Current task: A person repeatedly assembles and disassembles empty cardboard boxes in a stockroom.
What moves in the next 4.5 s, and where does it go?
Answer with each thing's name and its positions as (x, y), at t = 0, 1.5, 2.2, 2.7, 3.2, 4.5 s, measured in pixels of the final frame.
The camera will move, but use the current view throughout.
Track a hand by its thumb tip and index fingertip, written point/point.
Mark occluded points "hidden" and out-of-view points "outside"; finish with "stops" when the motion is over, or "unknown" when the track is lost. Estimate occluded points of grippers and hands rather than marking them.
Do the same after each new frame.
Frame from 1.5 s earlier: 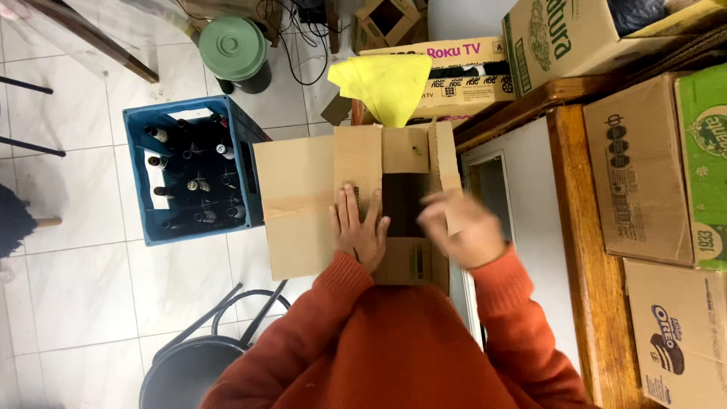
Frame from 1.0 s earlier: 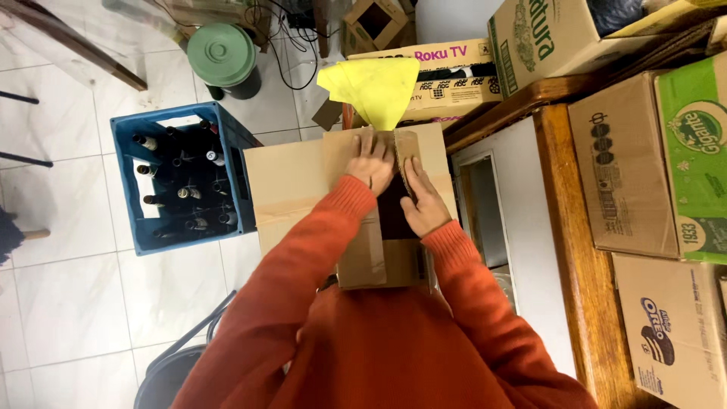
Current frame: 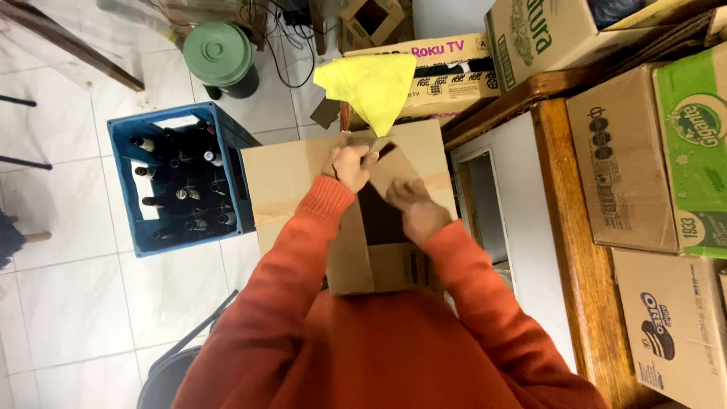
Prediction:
small plain brown cardboard box: (379, 214) (366, 207) (372, 203) (406, 208) (397, 199) (364, 211)
left hand: (373, 156)/(360, 168) (356, 209)/(362, 182) (346, 218)/(323, 193) (343, 211)/(345, 214) (365, 271)/(344, 198) (345, 261)/(331, 237)
right hand: (406, 211)/(386, 189) (368, 274)/(355, 253) (393, 229)/(418, 192) (481, 195)/(463, 193) (466, 221)/(450, 197) (378, 188)/(385, 178)

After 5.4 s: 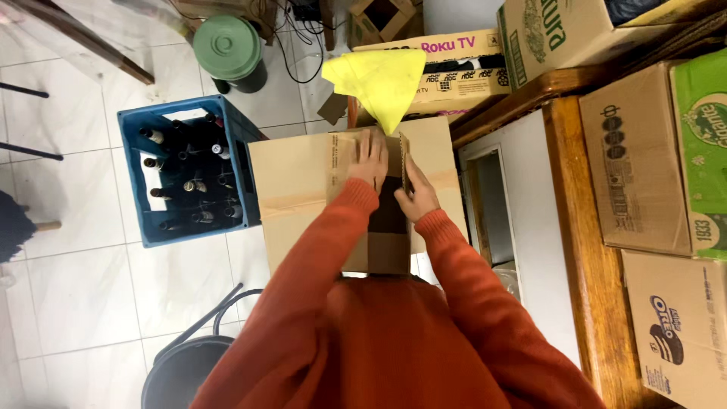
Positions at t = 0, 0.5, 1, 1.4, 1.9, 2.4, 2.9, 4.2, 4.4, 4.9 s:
small plain brown cardboard box: (373, 204) (378, 205) (375, 206) (375, 205) (379, 207) (382, 196) (386, 201) outside outside outside
left hand: (380, 168)/(385, 138) (392, 132)/(376, 131) (379, 214)/(384, 183) (365, 246)/(360, 206) (372, 233)/(357, 197) (393, 225)/(376, 167) (372, 164)/(348, 132) outside outside outside
right hand: (399, 189)/(407, 150) (403, 193)/(404, 156) (376, 212)/(376, 183) (373, 247)/(364, 222) (384, 274)/(402, 268) (389, 255)/(416, 205) (407, 247)/(425, 254) outside outside outside

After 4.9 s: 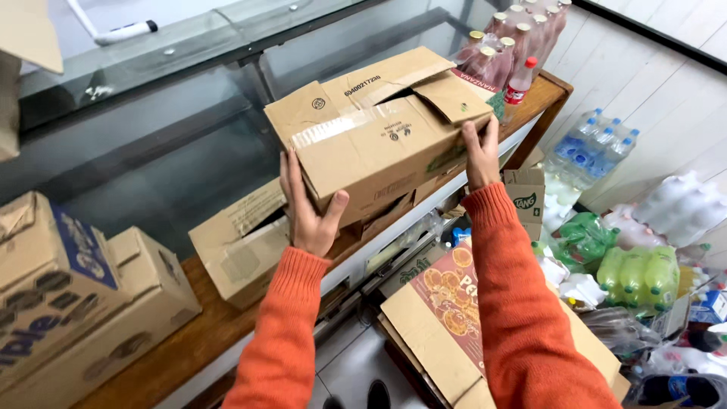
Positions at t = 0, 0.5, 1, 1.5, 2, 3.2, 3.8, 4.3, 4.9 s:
small plain brown cardboard box: (381, 136) (381, 93) (375, 111) (375, 111) (375, 111) hidden hidden hidden hidden
red-printed Pepas cardboard box: (477, 318) (477, 318) (477, 318) (499, 329) (493, 338) outside outside outside outside
left hand: (345, 193)/(291, 150) (362, 134)/(312, 89) (378, 167)/(327, 126) (419, 317)/(416, 278) (418, 303)/(398, 296) outside outside outside outside
right hand: (467, 123)/(480, 107) (445, 71)/(488, 56) (482, 125)/(498, 119) (487, 380)/(510, 408) outside outside/(508, 407) (412, 386)/(408, 372) outside outside

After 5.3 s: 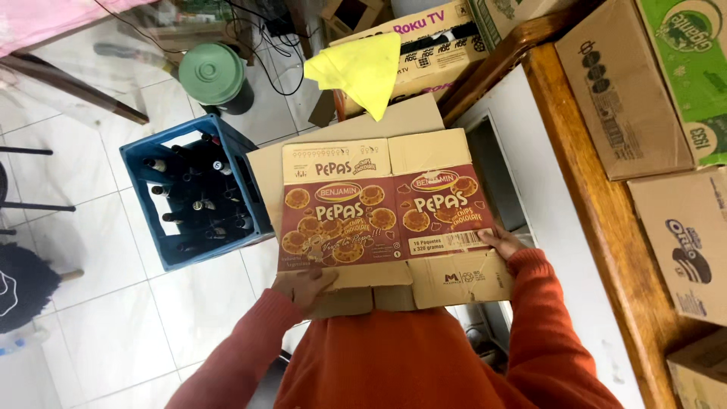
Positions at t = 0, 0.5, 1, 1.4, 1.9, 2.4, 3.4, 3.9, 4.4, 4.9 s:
red-printed Pepas cardboard box: (392, 222) (396, 209) (411, 199) (383, 161) (365, 158) (389, 144) (399, 143) (379, 162) (376, 159) (373, 161)
left hand: (321, 295)/(338, 273) (312, 265)/(302, 280) (299, 251)/(302, 254) (271, 199)/(276, 183) (272, 189)/(271, 173) (323, 192)/(262, 137) (378, 162)/(336, 115) (379, 111)/(377, 83) (381, 85)/(362, 95) (374, 197)/(364, 160)
right hand: (467, 235)/(477, 222) (483, 263)/(476, 221) (509, 178)/(502, 153) (478, 103)/(467, 63) (416, 225)/(409, 183) (400, 210)/(396, 154) (502, 59)/(491, 19) (404, 148)/(394, 92) (388, 174)/(371, 136) (399, 185)/(371, 168)

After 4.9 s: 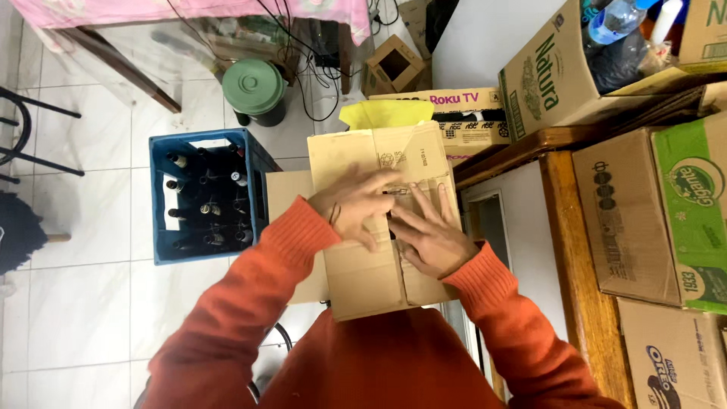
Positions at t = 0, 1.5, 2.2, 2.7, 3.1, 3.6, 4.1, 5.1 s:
red-printed Pepas cardboard box: (386, 219) (385, 229) (390, 239) (375, 220) (373, 223) (375, 221) (382, 219) (376, 216)
left hand: (380, 255)/(379, 218) (376, 235)/(377, 199) (308, 233)/(319, 193) (397, 253)/(381, 226) (308, 261)/(296, 262) (311, 252)/(298, 266) (300, 275)/(301, 273) (395, 329)/(408, 317)
right hand: (405, 247)/(382, 224) (392, 296)/(408, 285) (434, 213)/(438, 192) (441, 206)/(443, 208) (413, 220)/(429, 215) (426, 227)/(429, 219) (440, 218)/(441, 202) (378, 229)/(427, 164)

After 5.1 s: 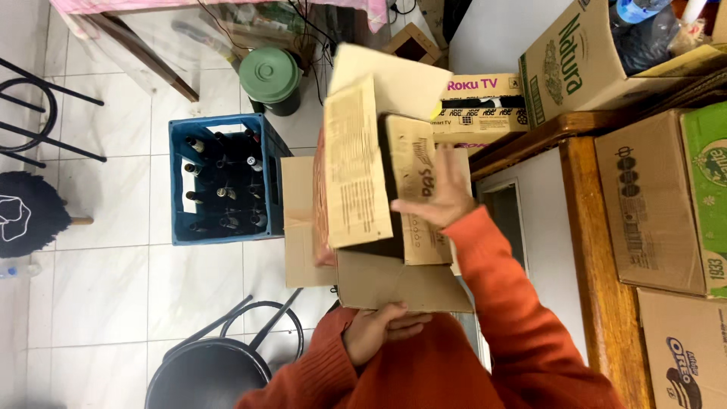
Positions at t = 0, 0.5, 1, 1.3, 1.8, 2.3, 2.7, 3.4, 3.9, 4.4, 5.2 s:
red-printed Pepas cardboard box: (389, 193) (380, 196) (382, 197) (380, 195) (371, 202) (361, 205) (372, 205) (376, 202) (372, 203) (373, 204) (365, 213)
left hand: (404, 305)/(417, 295) (332, 271)/(325, 273) (399, 291)/(390, 249) (389, 275)/(365, 247) (316, 319)/(300, 255) (374, 264)/(370, 234) (377, 212)/(361, 159) (374, 140)/(366, 138) (385, 173)/(379, 161) (367, 245)/(356, 203) (345, 204)/(325, 194)
right hand: (390, 205)/(441, 143) (437, 192)/(437, 154) (429, 137)/(414, 76) (438, 139)/(412, 101) (451, 143)/(418, 110) (366, 176)/(352, 142) (377, 198)/(393, 147) (411, 199)/(396, 167) (373, 222)/(375, 192) (375, 236)/(366, 213) (382, 268)/(393, 265)

